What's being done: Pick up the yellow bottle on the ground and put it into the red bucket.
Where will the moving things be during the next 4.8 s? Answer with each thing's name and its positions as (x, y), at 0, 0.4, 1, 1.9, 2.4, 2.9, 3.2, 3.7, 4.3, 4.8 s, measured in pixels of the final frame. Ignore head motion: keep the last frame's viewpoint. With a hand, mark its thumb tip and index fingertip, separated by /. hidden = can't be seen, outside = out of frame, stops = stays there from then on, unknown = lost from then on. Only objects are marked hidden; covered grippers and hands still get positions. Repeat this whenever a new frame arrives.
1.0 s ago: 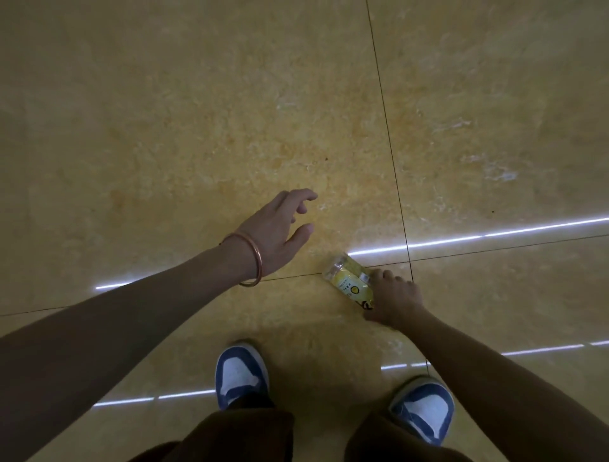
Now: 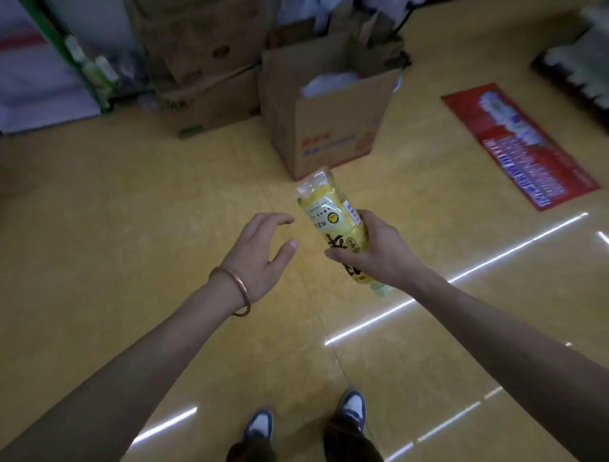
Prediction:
yellow plastic bottle: (343, 231) (527, 230) hidden hidden hidden hidden hidden hidden outside outside
left hand: (294, 240)/(294, 219) (384, 205)/(403, 156) unknown
right hand: (327, 251)/(345, 217) (460, 266)/(524, 203) unknown

